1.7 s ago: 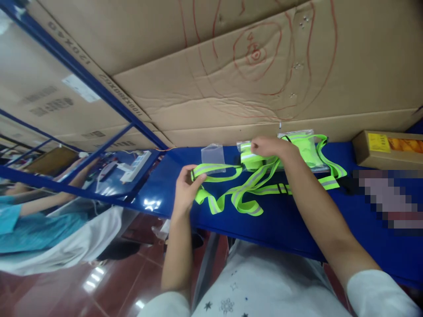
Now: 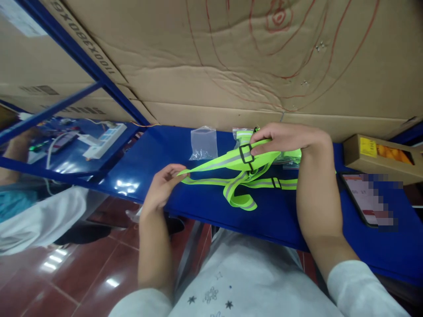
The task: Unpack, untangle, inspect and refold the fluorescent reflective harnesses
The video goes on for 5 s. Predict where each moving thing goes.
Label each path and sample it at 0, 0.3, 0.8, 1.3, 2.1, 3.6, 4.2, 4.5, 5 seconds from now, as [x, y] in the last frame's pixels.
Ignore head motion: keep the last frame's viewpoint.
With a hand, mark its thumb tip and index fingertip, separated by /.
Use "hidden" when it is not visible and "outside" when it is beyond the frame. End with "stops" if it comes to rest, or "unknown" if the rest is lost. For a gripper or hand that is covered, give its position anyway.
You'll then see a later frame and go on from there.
fluorescent reflective harness with black buckles: [243, 167] [239, 167] [250, 157] [253, 149] [253, 166] [258, 169] [242, 180] [242, 182] [248, 168]
left hand: [188, 175]/[185, 170] [181, 179]/[184, 182] [200, 167]/[202, 170] [186, 147]/[192, 148] [195, 162]/[191, 157] [214, 183]/[208, 172] [216, 186]/[213, 171] [191, 186]/[197, 175] [182, 183]/[186, 176]
right hand: [252, 158]/[260, 156] [260, 146]/[265, 149] [277, 104]/[283, 113] [302, 83]/[306, 97] [240, 116]/[249, 131] [281, 76]/[292, 102] [223, 148]/[215, 149] [236, 173]/[225, 161] [268, 125]/[267, 131]

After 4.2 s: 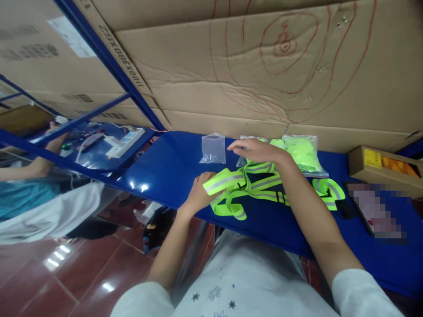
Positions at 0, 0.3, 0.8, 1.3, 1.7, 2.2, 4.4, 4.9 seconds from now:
fluorescent reflective harness with black buckles: [248, 183] [247, 184] [254, 172] [261, 170] [258, 169] [253, 168] [262, 167] [262, 168]
left hand: [223, 187]/[220, 172] [200, 186]/[206, 176] [191, 183]/[195, 177] [194, 187]/[191, 185] [221, 176]/[217, 154] [237, 149]/[232, 150] [166, 126]/[165, 130] [156, 127]/[160, 129]
right hand: [232, 152]/[225, 152] [243, 175]/[233, 164] [274, 133]/[273, 138] [288, 131]/[285, 134] [272, 129]/[264, 135] [260, 128]/[250, 132] unknown

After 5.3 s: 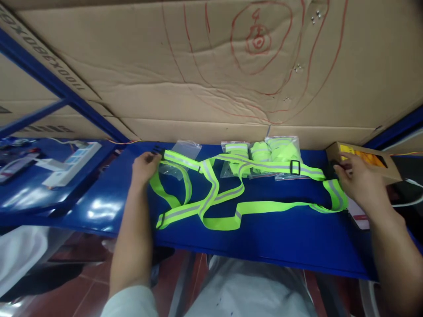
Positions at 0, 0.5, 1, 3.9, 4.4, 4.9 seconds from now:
fluorescent reflective harness with black buckles: [238, 185] [236, 188] [235, 187] [234, 176] [235, 176] [238, 172]
right hand: [336, 166]/[342, 154] [265, 211]/[260, 201] [294, 227]/[283, 224] unknown

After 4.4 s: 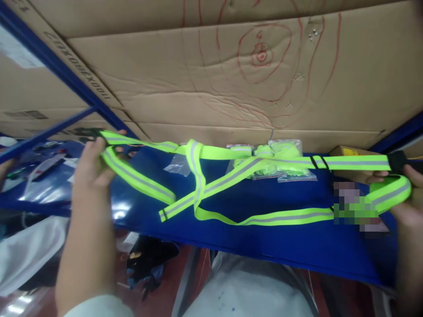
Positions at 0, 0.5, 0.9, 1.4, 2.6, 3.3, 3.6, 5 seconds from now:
fluorescent reflective harness with black buckles: [238, 174] [240, 170] [240, 176] [242, 184] [234, 191] [234, 193] [233, 194] [169, 153]
left hand: [107, 140]/[111, 140] [112, 136]/[102, 143] [112, 131]/[102, 133] [149, 137]/[142, 127] [244, 182]/[250, 165] [246, 184]/[252, 165] [250, 189]/[254, 169] unknown
right hand: [399, 167]/[407, 168] [399, 166]/[417, 162] [401, 166]/[416, 161] [371, 160]/[380, 151] [274, 190]/[266, 171] [269, 193]/[261, 175] [266, 195]/[258, 177] [257, 206]/[234, 212]

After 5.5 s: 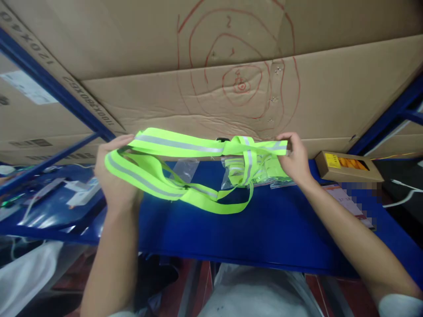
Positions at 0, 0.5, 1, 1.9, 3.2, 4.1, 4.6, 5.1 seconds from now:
fluorescent reflective harness with black buckles: [198, 163] [209, 178] [230, 178] [234, 206] [238, 223] [244, 220] [243, 228] [244, 230]
left hand: [140, 149]/[128, 141] [166, 173]/[162, 173] [186, 186]/[181, 173] [195, 204]/[191, 200] [236, 246]/[240, 249] [226, 242]/[227, 241] [226, 233]/[222, 231] [231, 236]/[227, 232]
right hand: [273, 149]/[275, 140] [265, 146]/[264, 151] [281, 143]/[280, 142] [258, 191]/[248, 189] [227, 209]/[219, 208] [243, 169]/[243, 174] [234, 203]/[218, 197] [227, 207]/[223, 213]

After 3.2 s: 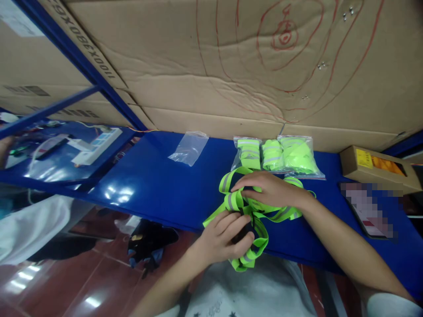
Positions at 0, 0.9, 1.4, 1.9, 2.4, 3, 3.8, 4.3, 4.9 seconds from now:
fluorescent reflective harness with black buckles: [251, 211] [258, 209] [257, 217] [256, 219] [251, 208] [266, 200] [271, 200] [272, 195] [261, 179]
left hand: [246, 234]/[250, 238] [236, 227]/[239, 229] [236, 218]/[234, 218] [240, 222]/[239, 219] [232, 196]/[235, 187] [248, 191]/[249, 171] [251, 181]/[249, 175] [255, 184]/[251, 167] [232, 156]/[232, 144]
right hand: [241, 194]/[230, 192] [264, 153]/[260, 159] [249, 189]/[232, 180] [241, 193]/[235, 198] [236, 220]/[235, 201] [259, 184]/[258, 178] [260, 178]/[265, 177] [265, 169]/[275, 170] [277, 153]/[275, 146]

